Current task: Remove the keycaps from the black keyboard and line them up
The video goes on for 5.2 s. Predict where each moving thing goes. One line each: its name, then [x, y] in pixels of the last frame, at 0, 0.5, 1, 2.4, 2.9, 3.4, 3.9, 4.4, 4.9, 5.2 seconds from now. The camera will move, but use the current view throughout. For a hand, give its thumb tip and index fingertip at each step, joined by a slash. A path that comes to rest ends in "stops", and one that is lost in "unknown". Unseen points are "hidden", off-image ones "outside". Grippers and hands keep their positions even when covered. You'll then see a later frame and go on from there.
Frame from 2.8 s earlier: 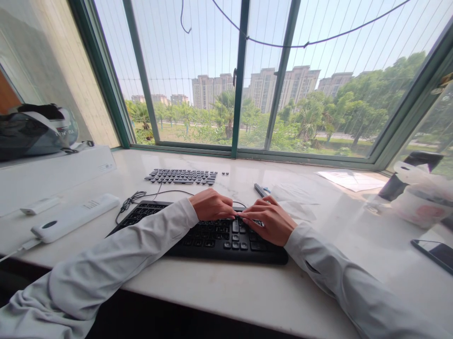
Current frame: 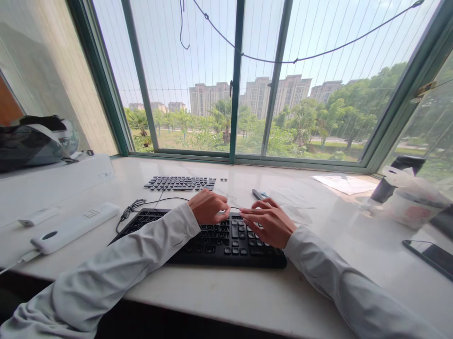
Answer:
small black keycap: [226, 180] [226, 180] [226, 180] hidden hidden [234, 181] [239, 214] [243, 214] stops
left hand: [229, 211]/[222, 215] [227, 205]/[220, 210] [225, 202]/[218, 206] [226, 181]/[226, 177] [229, 181]/[229, 178] [234, 182]/[233, 181] [241, 215]/[240, 213] [241, 216]/[244, 214] [245, 222]/[246, 214] [244, 216]/[249, 216]
right hand: [244, 223]/[236, 218] [243, 228]/[244, 231] [241, 238]/[235, 235] unknown

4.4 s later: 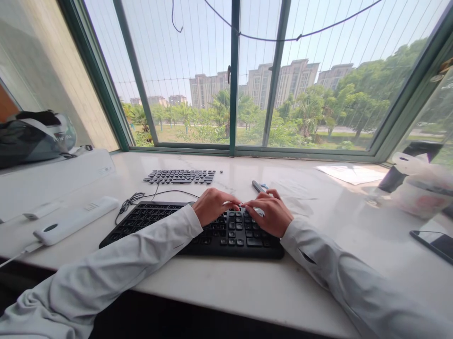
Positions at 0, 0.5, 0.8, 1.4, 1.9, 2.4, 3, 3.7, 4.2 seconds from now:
left hand: [239, 207]/[242, 206] [242, 213]/[244, 205] [241, 207]/[247, 207] [236, 208]/[240, 207] [237, 208]/[241, 206] [237, 209]/[241, 207] [235, 208]/[238, 206] [235, 209]/[239, 208] [230, 210]/[239, 210]

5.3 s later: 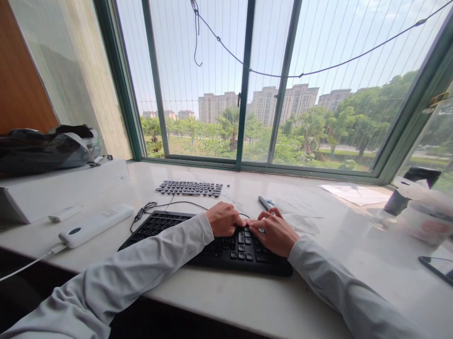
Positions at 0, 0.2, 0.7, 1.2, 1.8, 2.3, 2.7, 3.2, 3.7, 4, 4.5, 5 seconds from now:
small black keycap: [229, 186] [229, 186] [229, 186] [229, 186] [229, 186] [229, 186] hidden hidden hidden [234, 198] [238, 218] [238, 219]
left hand: [235, 227]/[244, 229] [237, 228]/[244, 230] [236, 223]/[247, 223] [232, 217]/[241, 216] [232, 217]/[239, 217] [225, 197]/[228, 198] [231, 188]/[231, 183] [234, 189]/[234, 184] unknown
right hand: [250, 228]/[248, 232] [249, 228]/[249, 233] [251, 225]/[248, 228] [250, 226]/[246, 229] [249, 228]/[244, 225] [255, 223]/[249, 217] [256, 222]/[252, 220] [257, 222]/[255, 224] [257, 221]/[256, 225] [258, 220]/[256, 224] stops

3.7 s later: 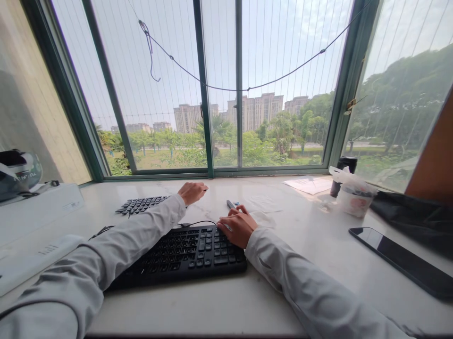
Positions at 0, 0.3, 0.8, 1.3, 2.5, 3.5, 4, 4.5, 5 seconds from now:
small black keycap: hidden [198, 206] [202, 225] [202, 226] [204, 230] stops

